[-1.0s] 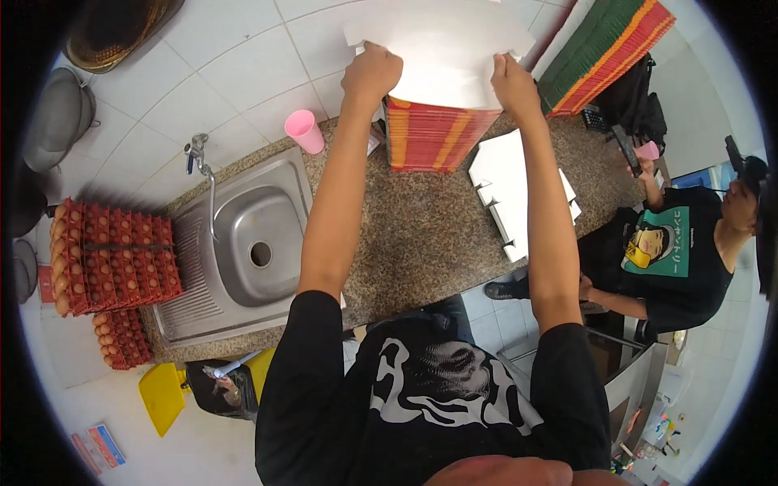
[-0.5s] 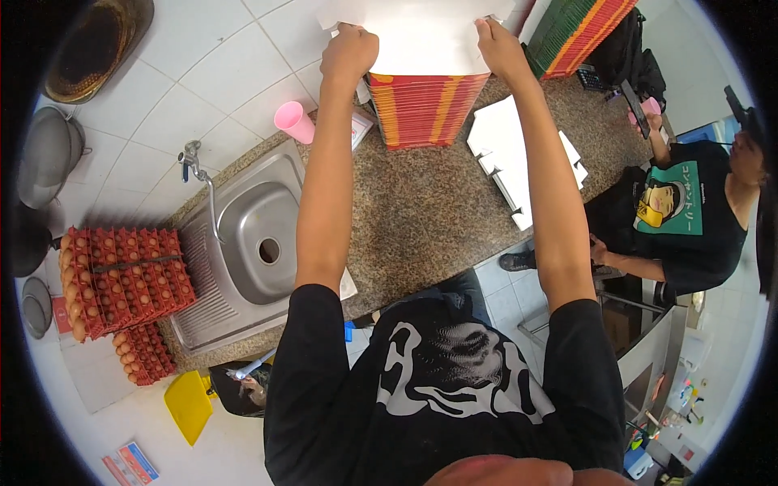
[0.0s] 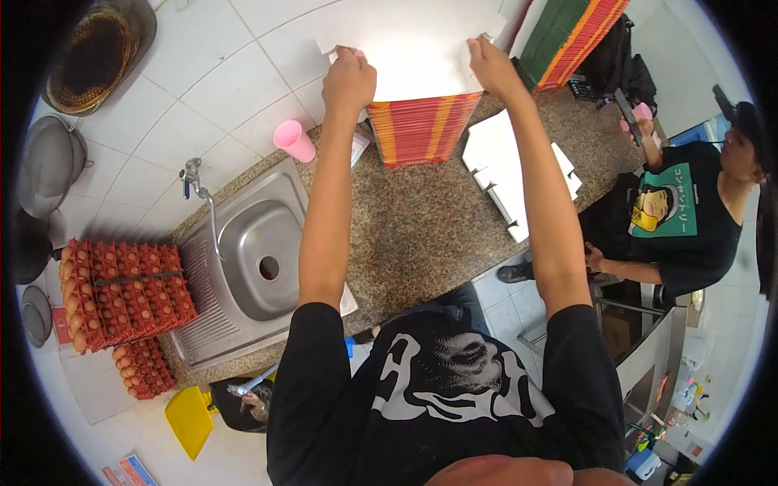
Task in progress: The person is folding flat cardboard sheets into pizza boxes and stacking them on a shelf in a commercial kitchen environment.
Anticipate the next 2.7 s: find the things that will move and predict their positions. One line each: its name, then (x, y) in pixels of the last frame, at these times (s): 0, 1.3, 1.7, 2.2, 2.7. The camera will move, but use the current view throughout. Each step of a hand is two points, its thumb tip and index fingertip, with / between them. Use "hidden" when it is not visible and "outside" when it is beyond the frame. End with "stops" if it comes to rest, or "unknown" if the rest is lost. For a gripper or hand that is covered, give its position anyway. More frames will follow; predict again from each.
red, green and white cardboard box sheet: (508, 169) (542, 158) (496, 238) (510, 243) (488, 255)
left hand: (362, 55)/(349, 54) (475, 252)/(470, 230) (448, 254)/(448, 243) (477, 240)/(474, 223) (485, 239)/(485, 233)
right hand: (470, 39)/(472, 42) (534, 206)/(535, 202) (526, 261)/(546, 244) (473, 301)/(496, 258) (499, 292)/(512, 272)

